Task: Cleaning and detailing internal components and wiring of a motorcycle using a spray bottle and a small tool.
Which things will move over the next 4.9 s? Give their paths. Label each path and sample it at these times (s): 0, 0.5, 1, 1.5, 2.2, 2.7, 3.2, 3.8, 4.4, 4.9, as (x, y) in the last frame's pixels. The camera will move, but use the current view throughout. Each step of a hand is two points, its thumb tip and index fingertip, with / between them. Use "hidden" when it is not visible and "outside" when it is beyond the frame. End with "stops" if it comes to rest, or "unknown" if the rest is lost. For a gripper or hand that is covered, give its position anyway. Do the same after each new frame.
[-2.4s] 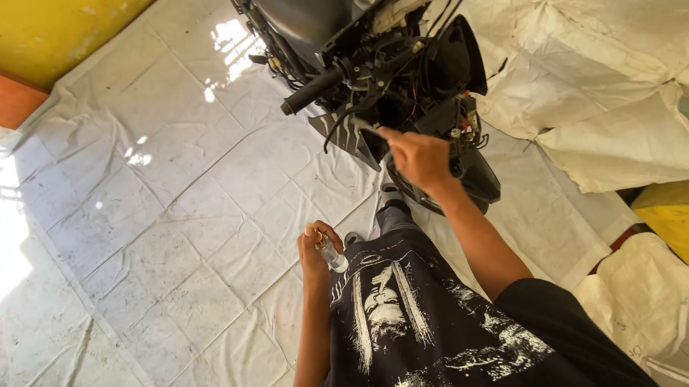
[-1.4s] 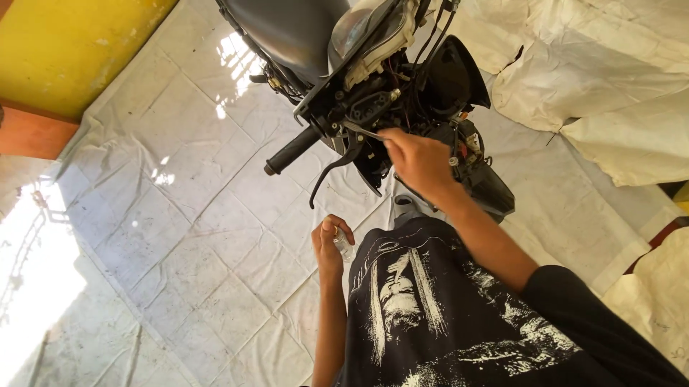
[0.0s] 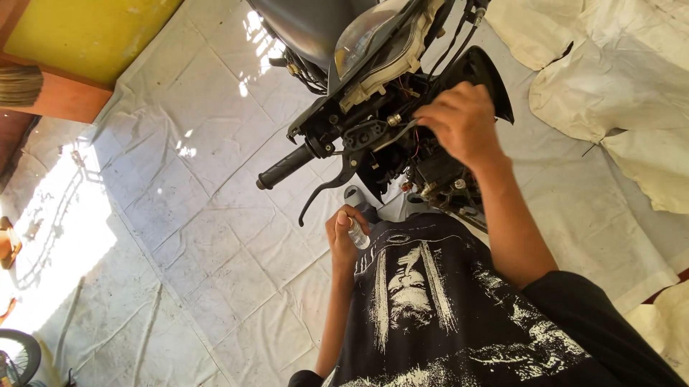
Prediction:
small cleaning toothbrush: (405, 130) (408, 121) (394, 131) (388, 148) (420, 145) (381, 157) (401, 151) (402, 144) (388, 146) (392, 145)
small clear spray bottle: (356, 233) (365, 231) (366, 235) (369, 234) (359, 198) (342, 211) (315, 232) (303, 241) (271, 253) (265, 246)
left hand: (343, 213)/(365, 226) (356, 212)/(374, 222) (353, 214)/(373, 223) (364, 215)/(379, 229) (345, 165)/(367, 189) (336, 188)/(353, 212) (315, 212)/(333, 232) (312, 246)/(315, 244) (269, 248)/(288, 260) (260, 234)/(284, 245)
right hand: (416, 116)/(422, 115) (415, 108)/(421, 102) (397, 120)/(401, 114) (398, 141)/(408, 143) (427, 142)/(431, 144) (390, 160)/(395, 164) (410, 162)/(412, 164) (405, 157)/(410, 158) (393, 156)/(393, 162) (399, 157)/(399, 163)

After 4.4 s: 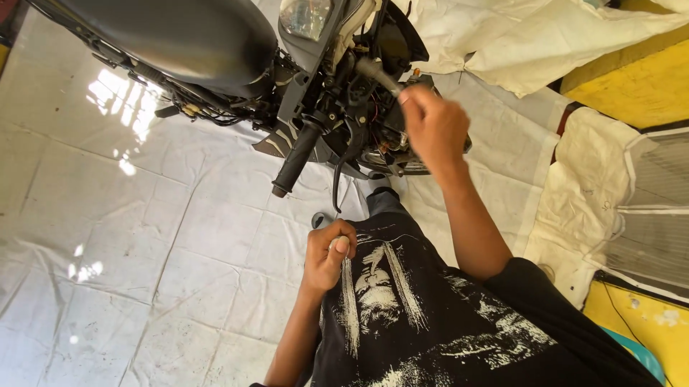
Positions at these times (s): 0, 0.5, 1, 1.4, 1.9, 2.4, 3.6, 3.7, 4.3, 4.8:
small cleaning toothbrush: (394, 87) (393, 87) (398, 87) (369, 129) (385, 120) (374, 124) (352, 118) (351, 118) (351, 113) (356, 133)
small clear spray bottle: (342, 249) (334, 245) (338, 251) (332, 255) (333, 263) (324, 265) (321, 262) (321, 259) (315, 255) (319, 260)
left hand: (346, 240)/(357, 250) (331, 230)/(346, 238) (335, 232)/(351, 244) (328, 239)/(343, 246) (325, 240)/(340, 251) (321, 246)/(338, 256) (303, 241)/(329, 246) (299, 238)/(326, 243) (294, 237)/(322, 241) (300, 235)/(326, 242)
right hand: (406, 92)/(404, 101) (408, 93)/(405, 102) (412, 93)/(409, 100) (381, 132)/(382, 140) (383, 113)/(388, 121) (390, 128)/(392, 139) (366, 127)/(366, 147) (361, 128)/(363, 148) (372, 141)/(373, 154) (366, 144)/(372, 150)

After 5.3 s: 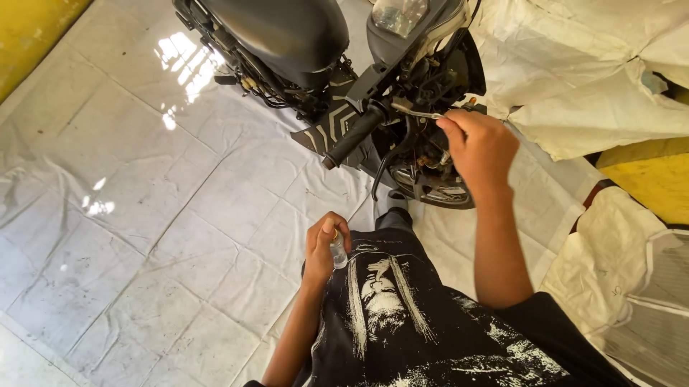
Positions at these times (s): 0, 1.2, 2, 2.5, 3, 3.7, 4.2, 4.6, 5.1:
small cleaning toothbrush: (428, 115) (419, 96) (420, 90) (437, 87) (416, 78) (432, 75) (428, 80) (453, 71) (518, 71)
small clear spray bottle: (337, 249) (341, 245) (340, 244) (345, 235) (365, 218) (415, 212) (428, 212) (452, 161) (428, 114)
left hand: (330, 222)/(349, 235) (336, 217)/(354, 232) (338, 216)/(352, 231) (339, 209)/(357, 222) (345, 196)/(365, 202) (388, 200)/(401, 202) (401, 200)/(414, 201) (446, 139)/(446, 156) (418, 81)/(416, 106)
right hand: (438, 119)/(446, 123) (426, 84)/(432, 80) (427, 68)/(441, 78) (453, 65)/(448, 79) (432, 53)/(435, 67) (434, 58)/(434, 63) (439, 62)/(439, 80) (471, 55)/(464, 72) (525, 67)/(529, 72)

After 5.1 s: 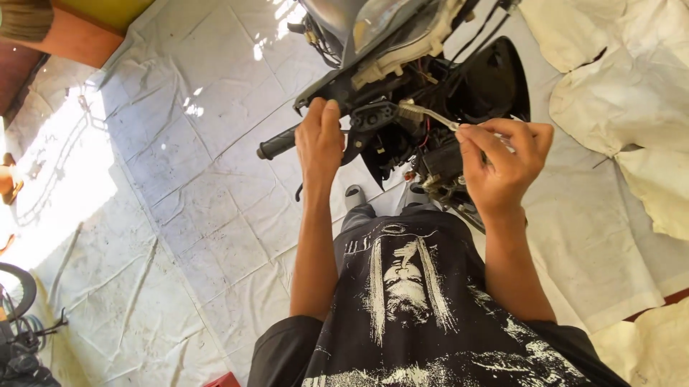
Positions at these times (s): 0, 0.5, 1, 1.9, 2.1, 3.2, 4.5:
small cleaning toothbrush: (449, 124) (415, 117) (365, 100) (345, 124) (337, 124) (341, 134) (339, 132)
small clear spray bottle: (343, 138) (334, 139) (311, 180) (297, 194) hidden hidden hidden
left hand: (335, 103)/(338, 126) (326, 112)/(335, 132) (305, 152)/(330, 161) (296, 185)/(307, 200) (296, 186)/(307, 199) (303, 191)/(311, 203) (305, 200)/(319, 201)
right hand: (461, 122)/(459, 130) (427, 116)/(425, 119) (382, 100)/(376, 108) (348, 144)/(347, 135) (339, 144)/(337, 138) (345, 153)/(340, 148) (341, 149)/(339, 150)

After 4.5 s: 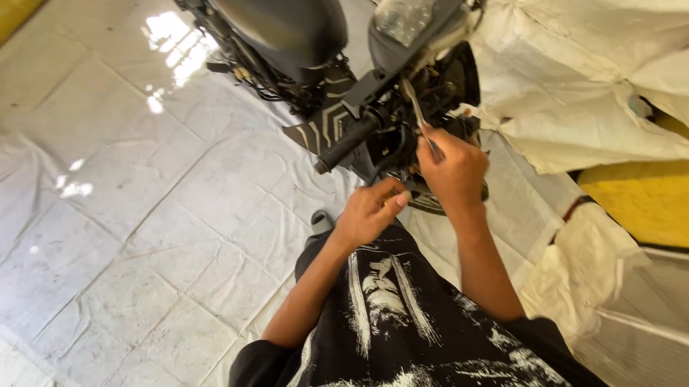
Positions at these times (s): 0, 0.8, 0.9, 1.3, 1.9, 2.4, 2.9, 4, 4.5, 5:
small cleaning toothbrush: (421, 120) (425, 116) (424, 115) (361, 190) (344, 184) (340, 181) (352, 199) (333, 189) (342, 191) (343, 201)
small clear spray bottle: hidden (323, 217) (321, 216) (317, 218) (319, 225) (321, 249) (330, 268) (257, 208) (240, 211) (234, 210)
left hand: (404, 197)/(405, 198) (320, 196)/(333, 215) (317, 197)/(332, 215) (312, 198)/(327, 216) (315, 205)/(333, 218) (316, 214)/(335, 226) (316, 231)/(336, 240) (271, 185)/(277, 205) (260, 183)/(266, 203) (254, 179)/(262, 201)
right hand: (425, 137)/(424, 138) (432, 131)/(427, 126) (433, 133)/(427, 126) (378, 204)/(371, 206) (359, 194)/(355, 199) (352, 191)/(348, 192) (364, 208)/(358, 208) (342, 202)/(339, 192) (352, 203)/(347, 194) (357, 215)/(350, 205)

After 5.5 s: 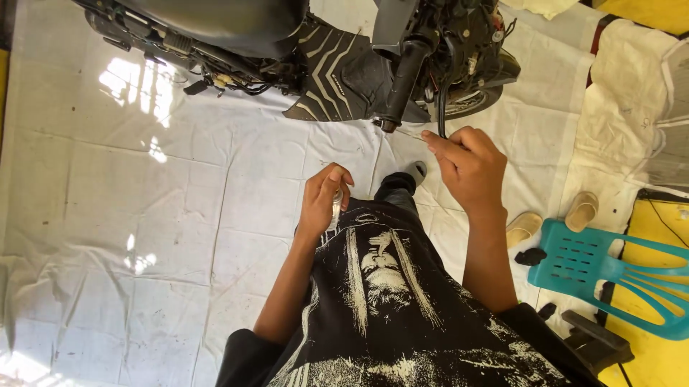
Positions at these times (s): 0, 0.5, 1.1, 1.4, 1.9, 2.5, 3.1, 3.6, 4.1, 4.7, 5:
small cleaning toothbrush: (417, 137) (421, 145) (422, 144) (419, 146) (422, 143) (429, 140) (416, 130) (429, 140) (426, 138) (510, 90) (488, 87)
small clear spray bottle: (336, 209) (334, 205) (334, 204) (336, 202) (334, 210) (341, 208) (351, 207) (354, 207) (358, 207) (426, 193) (461, 177)
left hand: (337, 172)/(353, 186) (329, 170)/(350, 181) (333, 163)/(351, 177) (334, 167)/(352, 180) (333, 172)/(350, 184) (342, 172)/(356, 184) (353, 170)/(367, 183) (358, 168)/(372, 182) (362, 168)/(375, 180) (418, 164)/(430, 174) (456, 159)/(460, 172)
right hand: (435, 138)/(425, 136) (430, 148)/(426, 137) (435, 149)/(431, 142) (427, 152)/(425, 148) (440, 144)/(436, 148) (443, 141)/(440, 146) (429, 133)/(425, 133) (442, 142)/(440, 144) (436, 141)/(433, 143) (526, 93)/(521, 95) (504, 88)/(501, 91)

